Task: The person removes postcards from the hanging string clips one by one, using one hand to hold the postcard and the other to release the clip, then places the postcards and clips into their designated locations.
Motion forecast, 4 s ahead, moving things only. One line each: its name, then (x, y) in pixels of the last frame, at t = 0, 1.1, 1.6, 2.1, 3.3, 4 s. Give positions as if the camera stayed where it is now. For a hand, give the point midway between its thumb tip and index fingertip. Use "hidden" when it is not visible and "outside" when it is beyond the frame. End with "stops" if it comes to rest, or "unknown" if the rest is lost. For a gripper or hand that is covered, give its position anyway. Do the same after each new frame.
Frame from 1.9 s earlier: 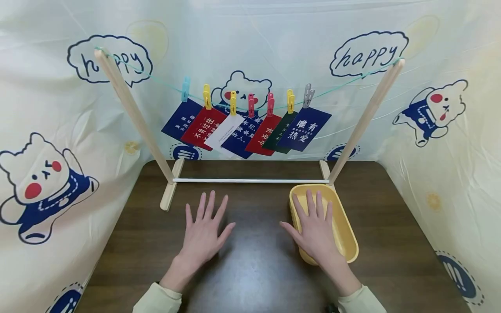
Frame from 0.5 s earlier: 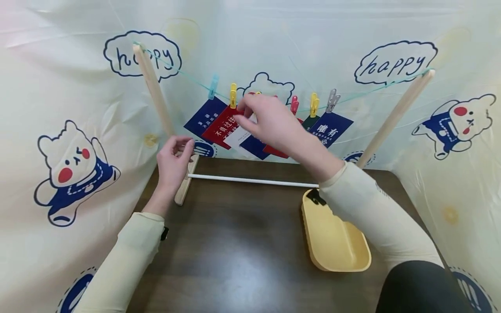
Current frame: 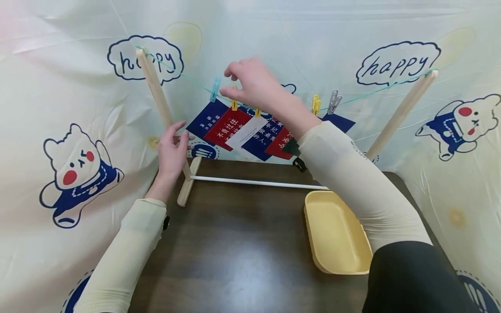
blue postcard with small white text: (208, 120) (211, 121) (208, 119) (198, 127) (230, 194) (256, 222)
light blue clothespin: (215, 90) (218, 93) (216, 84) (216, 78) (298, 169) (320, 203)
left hand: (180, 126) (186, 131) (182, 133) (173, 145) (208, 212) (231, 235)
right hand: (215, 83) (210, 82) (209, 72) (210, 68) (289, 169) (309, 201)

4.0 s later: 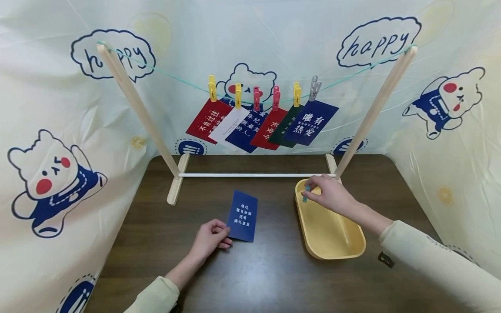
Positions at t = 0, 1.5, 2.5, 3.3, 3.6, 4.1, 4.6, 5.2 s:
blue postcard with small white text: (243, 217) (244, 222) (243, 226) stops
light blue clothespin: (306, 193) (319, 224) stops
left hand: (221, 231) (223, 242) (223, 243) (198, 189) (187, 163) (178, 131) (184, 126) (183, 131)
right hand: (297, 191) (313, 217) (300, 219) (262, 176) (236, 143) (209, 80) (202, 78) (199, 84)

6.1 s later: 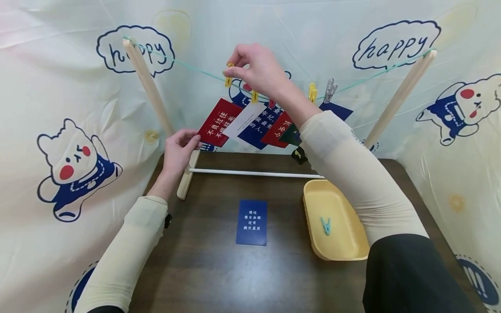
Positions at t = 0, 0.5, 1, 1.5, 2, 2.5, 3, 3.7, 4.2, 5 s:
red postcard with white text: (220, 123) (212, 134) (215, 153) (223, 171) (239, 194) (248, 211) (250, 217) (253, 221) stops
yellow clothespin: (229, 75) (233, 72) (240, 74) (259, 111) (285, 157) (308, 185) (324, 203) (336, 224) (341, 233) (341, 233)
left hand: (192, 134) (183, 147) (188, 165) (197, 188) (212, 207) (223, 223) (227, 230) (230, 235) stops
right hand: (219, 69) (224, 65) (231, 70) (250, 111) (276, 157) (299, 185) (315, 202) (329, 219) (333, 228) (325, 220)

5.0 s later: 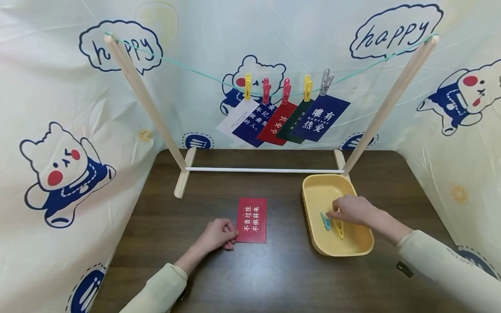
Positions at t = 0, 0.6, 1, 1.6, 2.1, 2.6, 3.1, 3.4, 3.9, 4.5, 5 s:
white postcard: (236, 116) (236, 116) (236, 116) (236, 116) (236, 116) (236, 116) (238, 118) (238, 120) (239, 119) (235, 129) (234, 144)
yellow clothespin: (247, 86) (247, 86) (247, 86) (247, 86) (247, 86) (247, 86) (247, 88) (248, 90) (250, 86) (249, 78) (246, 73)
left hand: (229, 235) (230, 236) (230, 235) (227, 212) (218, 166) (211, 126) (218, 123) (218, 127) (217, 127) (212, 135) (208, 150)
right hand: (324, 217) (318, 211) (312, 209) (297, 187) (276, 131) (246, 83) (237, 83) (237, 86) (239, 83) (240, 73) (239, 65)

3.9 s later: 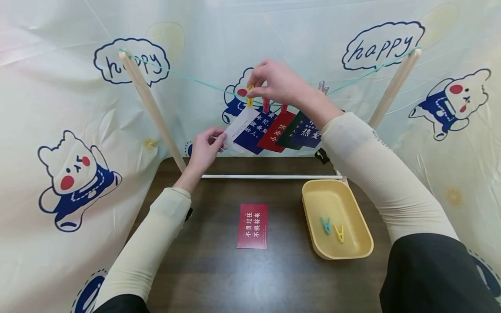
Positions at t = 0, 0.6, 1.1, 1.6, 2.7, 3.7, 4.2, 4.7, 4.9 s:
white postcard: (240, 126) (236, 135) (235, 149) (235, 171) (250, 218) (251, 223) stops
yellow clothespin: (250, 96) (249, 88) (247, 83) (248, 101) (291, 181) (327, 231) (322, 235) (317, 233) (317, 233)
left hand: (219, 134) (214, 141) (211, 156) (209, 175) (227, 226) (230, 237) stops
right hand: (240, 92) (241, 83) (240, 77) (244, 99) (283, 183) (317, 226) (319, 231) (308, 213) (303, 207)

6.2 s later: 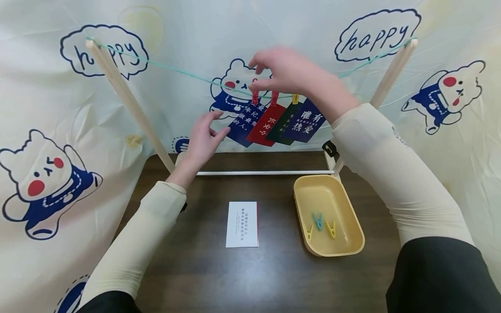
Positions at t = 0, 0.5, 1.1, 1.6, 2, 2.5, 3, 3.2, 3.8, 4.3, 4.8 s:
blue postcard with large white text: (246, 124) (245, 126) (245, 125) (242, 124) (238, 131) (231, 143) (224, 163) (220, 173) (237, 211) (241, 225) (243, 226)
red clothespin: (255, 92) (255, 92) (255, 94) (256, 90) (256, 83) (259, 84) (276, 116) (288, 135) (308, 197) (322, 228) (327, 241)
left hand: (219, 120) (225, 126) (224, 126) (219, 129) (215, 136) (208, 152) (202, 173) (199, 184) (216, 220) (219, 229) (223, 233)
right hand: (243, 77) (245, 88) (247, 92) (248, 84) (248, 78) (253, 82) (268, 123) (278, 144) (296, 199) (311, 223) (317, 235)

